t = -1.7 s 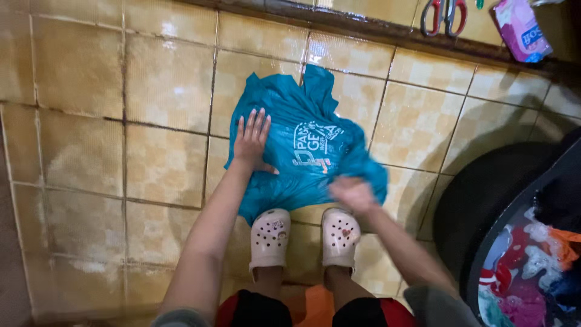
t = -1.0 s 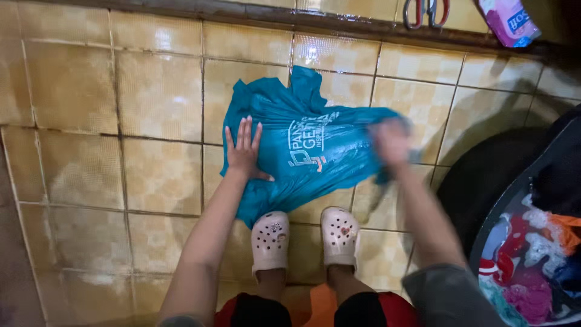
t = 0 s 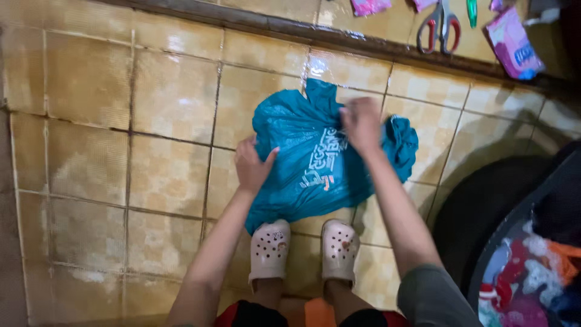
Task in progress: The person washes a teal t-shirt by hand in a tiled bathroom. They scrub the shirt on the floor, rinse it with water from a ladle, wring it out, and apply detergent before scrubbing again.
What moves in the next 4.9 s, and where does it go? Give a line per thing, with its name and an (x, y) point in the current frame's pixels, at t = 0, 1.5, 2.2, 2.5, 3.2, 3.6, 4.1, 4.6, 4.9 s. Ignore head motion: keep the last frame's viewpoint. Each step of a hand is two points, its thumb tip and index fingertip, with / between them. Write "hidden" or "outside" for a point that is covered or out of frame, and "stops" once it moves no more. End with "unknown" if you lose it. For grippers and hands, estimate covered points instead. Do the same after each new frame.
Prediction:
teal t-shirt: (313, 159) (319, 186) (317, 185) (315, 178) (319, 179) (321, 186) (322, 177) (328, 187) (326, 180)
left hand: (278, 153)/(256, 140) (288, 225)/(300, 201) (285, 222)/(298, 201) (286, 220)/(300, 200) (295, 190)/(288, 159) (289, 199)/(280, 168) (316, 202)/(319, 171) (315, 203)/(312, 180) (315, 206)/(317, 180)
right hand: (343, 113)/(356, 103) (284, 176)/(294, 174) (284, 172)/(289, 166) (306, 126)/(311, 119) (340, 173)/(358, 169) (347, 173)/(359, 166) (335, 132)/(342, 130) (300, 164)/(307, 163) (329, 126)/(333, 129)

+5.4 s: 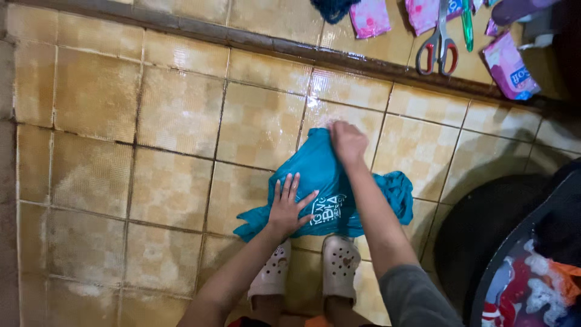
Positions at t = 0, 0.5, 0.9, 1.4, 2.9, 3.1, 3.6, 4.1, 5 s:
teal t-shirt: (324, 191) (322, 195) (324, 197) (324, 195) (330, 196) (329, 197) stops
right hand: (324, 132)/(326, 132) (306, 136)/(313, 137) (308, 152)/(308, 149) (309, 150)/(308, 146) (296, 184)/(296, 179) (302, 163)/(305, 158) (295, 168)/(292, 164) (292, 168)/(290, 162) (322, 189)/(326, 186)

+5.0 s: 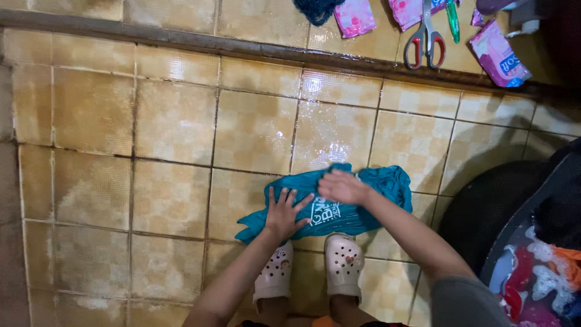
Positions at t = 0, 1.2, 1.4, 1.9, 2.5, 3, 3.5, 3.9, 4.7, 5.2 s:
teal t-shirt: (329, 204) (329, 202) (332, 206) (339, 207) (349, 167) (350, 166) (358, 164) (355, 168) (357, 148) (350, 148)
left hand: (309, 222)/(312, 195) (283, 225)/(274, 211) (273, 214)/(271, 209) (281, 203)/(277, 200) (302, 201)/(289, 171) (283, 208)/(281, 198) (277, 212)/(273, 194) (280, 213)/(281, 190) (283, 187)/(280, 166) (307, 220)/(302, 186)
right hand: (320, 192)/(324, 189) (297, 187)/(294, 174) (293, 206)/(288, 190) (298, 205)/(299, 194) (365, 151)/(391, 124) (299, 173)/(284, 155) (316, 164)/(312, 153) (361, 140)/(358, 141) (434, 175)/(441, 175) (285, 183)/(286, 173)

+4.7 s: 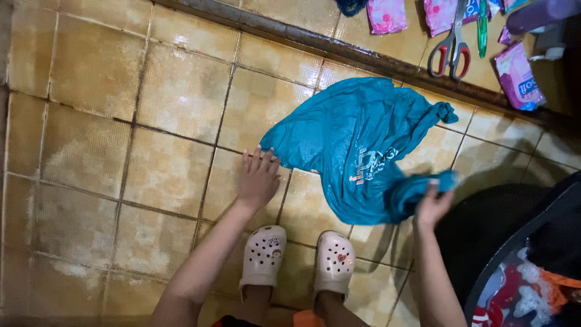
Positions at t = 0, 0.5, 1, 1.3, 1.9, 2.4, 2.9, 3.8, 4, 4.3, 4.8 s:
teal t-shirt: (359, 145) (352, 145) (349, 133) (354, 139) (357, 138) (354, 137) (355, 138) (352, 141) (354, 140) (356, 135) (358, 135)
left hand: (280, 178)/(280, 156) (301, 213)/(299, 178) (298, 220)/(301, 181) (297, 220)/(303, 182) (299, 220)/(302, 184) (300, 219)/(303, 183) (296, 219)/(301, 183) (298, 221)/(303, 184) (296, 221)/(298, 186) (294, 209)/(291, 175) (292, 182)/(294, 178)
right hand: (432, 180)/(438, 181) (282, 174)/(284, 163) (282, 160)/(281, 152) (313, 110)/(323, 105) (312, 156)/(314, 149) (313, 157)/(314, 151) (293, 160)/(291, 152) (318, 128)/(322, 122) (297, 176)/(294, 169) (304, 155)/(308, 145) (325, 145)/(337, 138)

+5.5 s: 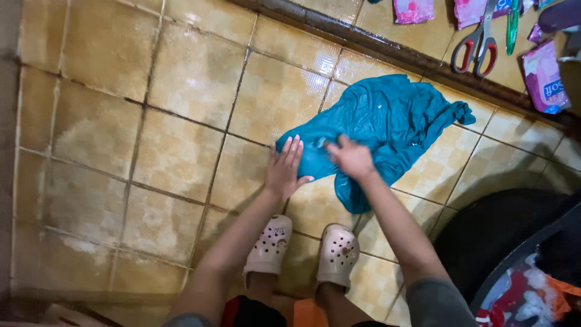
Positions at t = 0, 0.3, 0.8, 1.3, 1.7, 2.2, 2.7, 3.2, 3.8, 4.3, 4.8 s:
teal t-shirt: (374, 134) (374, 135) (370, 141) (372, 136) (368, 138) (373, 136) (371, 139) (376, 147) (373, 150) (351, 183) (420, 229)
left hand: (314, 179)/(299, 141) (315, 187)/(295, 140) (315, 190)/(293, 139) (316, 190)/(293, 138) (315, 190)/(293, 138) (316, 189)/(295, 137) (315, 190)/(295, 138) (333, 161)/(316, 122) (355, 120)/(353, 103) (323, 159)/(320, 151) (322, 145)/(323, 128)
right hand: (332, 156)/(324, 144) (320, 145)/(324, 138) (339, 125)/(342, 121) (341, 113)/(348, 106) (363, 102)/(365, 96) (346, 121)/(346, 112) (363, 117)/(363, 111) (431, 184)/(452, 180) (416, 136)/(432, 114) (372, 192)/(383, 184) (566, 251)/outside

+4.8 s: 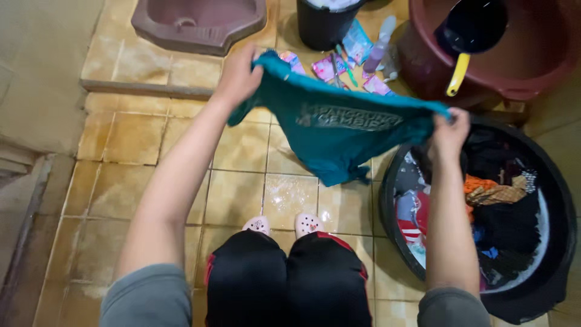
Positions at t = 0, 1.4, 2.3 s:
teal t-shirt: (338, 120) (291, 132) (281, 142)
left hand: (256, 66)/(254, 57) (266, 182)/(265, 166) (275, 179)/(262, 157)
right hand: (436, 115)/(446, 111) (353, 145)/(372, 139) (373, 147)/(382, 142)

